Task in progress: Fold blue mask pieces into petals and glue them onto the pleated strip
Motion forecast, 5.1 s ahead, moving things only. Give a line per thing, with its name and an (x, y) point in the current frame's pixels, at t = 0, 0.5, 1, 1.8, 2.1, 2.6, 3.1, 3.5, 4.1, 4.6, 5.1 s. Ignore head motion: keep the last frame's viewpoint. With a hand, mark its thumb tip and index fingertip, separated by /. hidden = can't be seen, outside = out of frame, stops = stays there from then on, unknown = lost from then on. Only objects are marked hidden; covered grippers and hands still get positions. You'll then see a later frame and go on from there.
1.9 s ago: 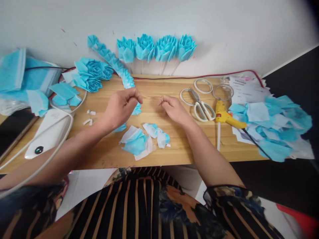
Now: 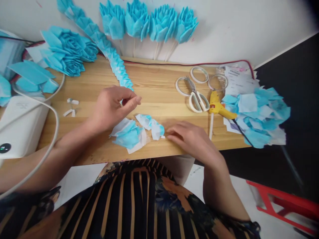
blue and white mask piece: (109, 119) (109, 119) (109, 119) (109, 119) (109, 119) (108, 116) (120, 103) (129, 99) (141, 89) stops
left hand: (140, 99)/(136, 108) (156, 119)/(153, 124) (139, 121)/(142, 121) (116, 78)/(117, 94) (100, 86)/(100, 97) (95, 113)/(97, 113) (77, 107)/(89, 102) (124, 92)/(128, 90) (138, 79)/(135, 86) (137, 75)/(134, 92) (136, 78)/(136, 89)
right hand: (168, 134)/(168, 135) (171, 129)/(172, 133) (170, 136)/(168, 137) (119, 87)/(118, 95) (101, 80)/(96, 88) (113, 109)/(113, 111) (128, 100)/(121, 95) (140, 96)/(131, 84) (154, 78)/(151, 76) (151, 90)/(151, 92) (153, 84)/(151, 74)

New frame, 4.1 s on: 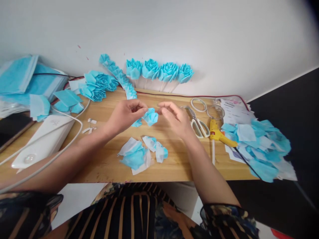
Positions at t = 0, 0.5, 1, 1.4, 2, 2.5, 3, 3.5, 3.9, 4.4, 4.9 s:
blue and white mask piece: (151, 117) (149, 115) (149, 116) (152, 118) (150, 120) (146, 122) (144, 118) (144, 114) (144, 113) (144, 112) (148, 117)
left hand: (149, 109)/(146, 114) (149, 107)/(144, 119) (147, 108)/(146, 116) (150, 112)/(150, 119) (153, 117)/(151, 120) (150, 115)/(147, 119) (146, 111)/(144, 116) (144, 106)/(142, 112) (142, 104)/(141, 110) (142, 104)/(139, 111) (145, 108)/(143, 115)
right hand: (161, 110)/(158, 107) (158, 118)/(158, 119) (160, 113)/(158, 105) (159, 118)/(159, 105) (156, 120)/(153, 107) (155, 122)/(151, 111) (155, 124)/(150, 116) (154, 124)/(149, 119) (153, 124)/(149, 122) (153, 122)/(157, 101) (147, 122)/(150, 103)

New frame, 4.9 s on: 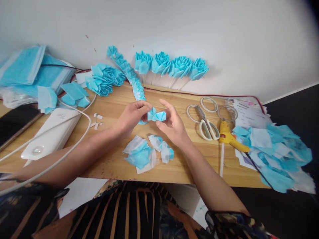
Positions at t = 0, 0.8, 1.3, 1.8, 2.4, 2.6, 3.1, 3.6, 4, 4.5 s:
blue and white mask piece: (156, 116) (163, 109) (159, 107) (158, 112) (159, 111) (159, 110) (164, 114) (162, 117) (156, 119) (154, 113)
left hand: (153, 106)/(150, 113) (158, 114)/(153, 120) (156, 113)/(151, 118) (158, 117)/(153, 121) (157, 119)/(151, 122) (157, 118)/(150, 122) (161, 120)/(154, 126) (160, 110)/(159, 113) (155, 112)/(152, 117) (151, 105)/(147, 112)
right hand: (155, 121)/(159, 101) (162, 115)/(167, 98) (165, 116)/(161, 107) (164, 116)/(161, 105) (168, 115)/(163, 103) (168, 115)/(165, 102) (169, 110)/(169, 98) (166, 114)/(170, 97) (162, 119)/(164, 103) (162, 123)/(164, 113)

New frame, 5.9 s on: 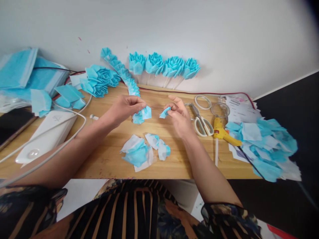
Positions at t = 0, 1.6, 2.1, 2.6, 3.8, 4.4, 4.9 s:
blue and white mask piece: (146, 113) hidden (121, 93) (147, 115) (156, 113) (153, 110) (156, 113)
small folded blue petal: (164, 113) (162, 122) stops
right hand: (168, 111)/(169, 97) (169, 108)/(167, 105) (169, 107)/(168, 104) (156, 114)/(159, 105) (161, 113)/(166, 99) (169, 107)/(171, 95) (163, 111)/(166, 92)

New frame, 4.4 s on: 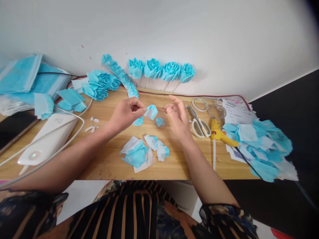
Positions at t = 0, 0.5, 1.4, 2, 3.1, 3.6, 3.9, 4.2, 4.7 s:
blue and white mask piece: (151, 112) (154, 115) (153, 117) (154, 119) (152, 113) (149, 109) (154, 112) (151, 110) (154, 108)
left hand: (146, 110)/(143, 113) (150, 113)/(147, 116) (151, 111)/(150, 112) (151, 113)/(149, 116) (145, 108)/(141, 111) (143, 102)/(140, 106) (148, 107)/(143, 111) (143, 105)/(138, 112) (146, 105)/(141, 114)
right hand: (166, 109)/(168, 98) (161, 113)/(164, 95) (158, 114)/(167, 93) (160, 110)/(165, 93) (160, 111)/(165, 95) (158, 112)/(160, 97) (153, 116)/(156, 100) (164, 113)/(165, 103) (157, 117)/(155, 117)

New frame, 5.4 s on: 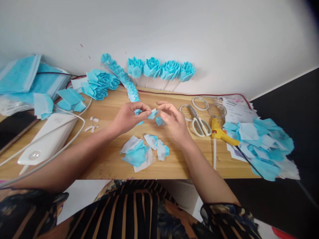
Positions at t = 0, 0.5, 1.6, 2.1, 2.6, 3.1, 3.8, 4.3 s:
left hand: (151, 112)/(149, 116) (152, 104)/(150, 114) (148, 99)/(146, 109) (150, 110)/(148, 99) (150, 111)/(148, 99) (149, 108)/(147, 97) (152, 108)/(148, 93) (147, 109)/(146, 91)
right hand: (159, 113)/(157, 111) (158, 113)/(158, 115) (160, 109)/(161, 114) (159, 110)/(160, 114) (159, 109)/(157, 111) (169, 103)/(155, 108) (156, 114)/(159, 119) (159, 112)/(160, 117)

